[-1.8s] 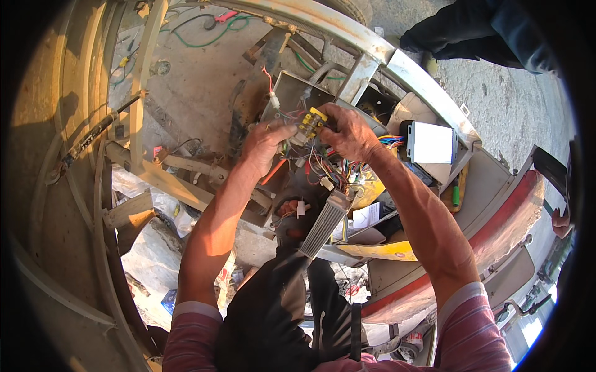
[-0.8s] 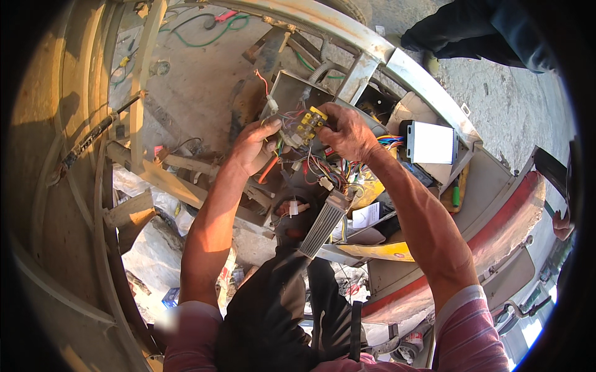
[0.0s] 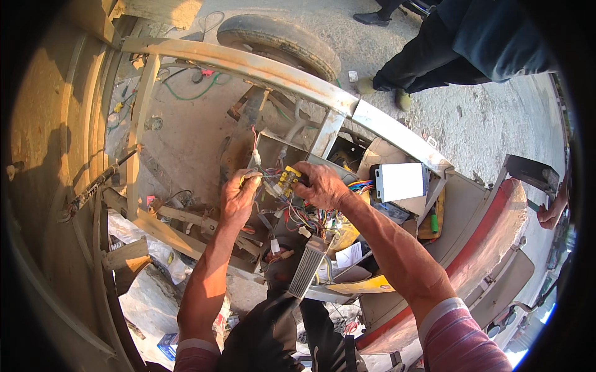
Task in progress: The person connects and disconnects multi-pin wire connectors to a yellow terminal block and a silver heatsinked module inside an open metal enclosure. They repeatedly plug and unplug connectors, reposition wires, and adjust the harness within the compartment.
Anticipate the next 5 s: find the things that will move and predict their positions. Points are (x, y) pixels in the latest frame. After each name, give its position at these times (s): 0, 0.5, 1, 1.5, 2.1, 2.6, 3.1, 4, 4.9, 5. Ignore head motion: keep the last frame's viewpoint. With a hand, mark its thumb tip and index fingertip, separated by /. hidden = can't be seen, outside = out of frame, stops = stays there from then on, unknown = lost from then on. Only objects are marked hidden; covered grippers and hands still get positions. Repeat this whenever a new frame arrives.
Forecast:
yellow wire with ring terminal: (245, 179) (257, 175) (258, 175) (255, 171) (252, 166) (253, 177) stops
left hand: (256, 175)/(258, 173) (270, 176)/(270, 173) (272, 172)/(269, 168) (269, 173)/(268, 169) (276, 169)/(270, 168) (234, 184)/(233, 177) (261, 230)/(264, 224) (263, 225)/(267, 218) (258, 230)/(260, 224) (260, 219)/(261, 211)

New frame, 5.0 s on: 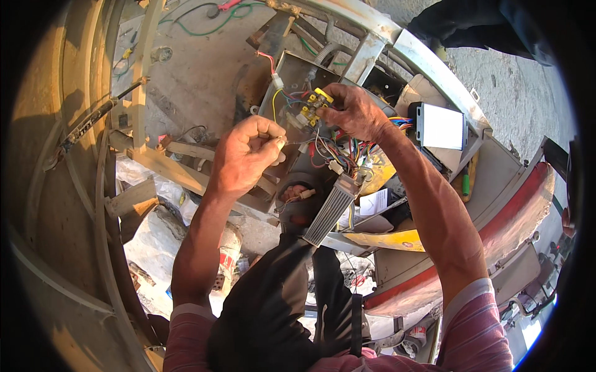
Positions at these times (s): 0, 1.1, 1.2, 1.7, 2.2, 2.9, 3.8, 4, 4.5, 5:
left hand: (279, 149)/(281, 140) (310, 112)/(307, 105) (310, 111)/(307, 104) (309, 112)/(307, 103) (308, 111)/(307, 103) (309, 111)/(308, 104) (306, 111)/(304, 104) (308, 109)/(307, 103) (309, 111)/(309, 103) (303, 108)/(302, 101)

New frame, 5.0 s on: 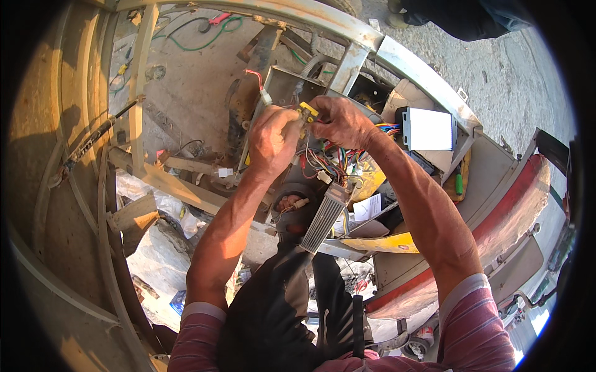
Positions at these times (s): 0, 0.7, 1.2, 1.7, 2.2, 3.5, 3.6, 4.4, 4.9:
left hand: (292, 121)/(291, 114) (277, 126)/(278, 118) (287, 115)/(284, 111) (290, 115)/(287, 113) (300, 123)/(302, 116) stops

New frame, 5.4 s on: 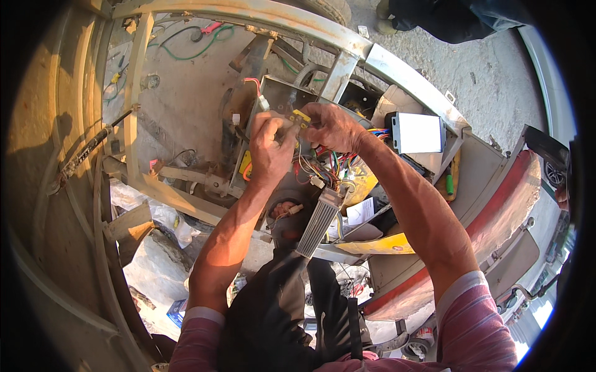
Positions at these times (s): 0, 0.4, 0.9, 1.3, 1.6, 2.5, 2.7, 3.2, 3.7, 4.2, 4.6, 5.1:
yellow wire with ring terminal: hidden hidden hidden hidden (262, 124) (257, 127) (273, 130) (268, 133) (267, 122) hidden hidden hidden
left hand: (292, 131)/(289, 124) (293, 130)/(290, 124) (293, 129)/(291, 123) (294, 129)/(293, 122) (259, 118)/(258, 113) (267, 133)/(268, 126) (278, 137)/(277, 124) (276, 139)/(272, 136) (267, 130)/(266, 126) (277, 130)/(272, 129) stops

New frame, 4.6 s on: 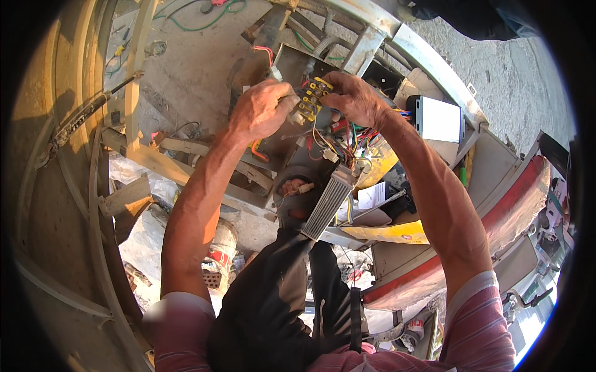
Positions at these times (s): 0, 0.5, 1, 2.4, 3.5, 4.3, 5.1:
left hand: (294, 100)/(287, 100) (295, 101)/(290, 99) (295, 101)/(290, 98) (335, 171)/(335, 145) (295, 161)/(291, 143) (299, 126)/(302, 130) (324, 143)/(324, 142)

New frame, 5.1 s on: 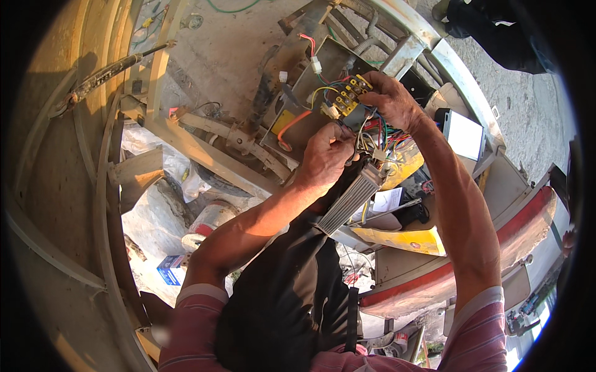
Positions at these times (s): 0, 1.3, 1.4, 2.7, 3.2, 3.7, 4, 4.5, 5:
multicolored wire bundle with connectors: (366, 146) (357, 144) (357, 144) (358, 155) (367, 156) (366, 151) (364, 148) (363, 151) (358, 151)
left hand: (353, 140)/(353, 139) (319, 117)/(316, 109) (318, 113)/(314, 103) (349, 140)/(352, 137) (353, 151)/(361, 141) (359, 135)/(361, 126) (350, 135)/(353, 127) (350, 145)/(354, 135) (342, 142)/(343, 133)
right hand: (361, 98)/(358, 91) (359, 107)/(349, 102) (359, 108)/(348, 102) (357, 112)/(353, 105) (358, 103)/(354, 92) (359, 101)/(354, 96) (357, 107)/(351, 101) (356, 110)/(352, 100) (357, 104)/(350, 99)

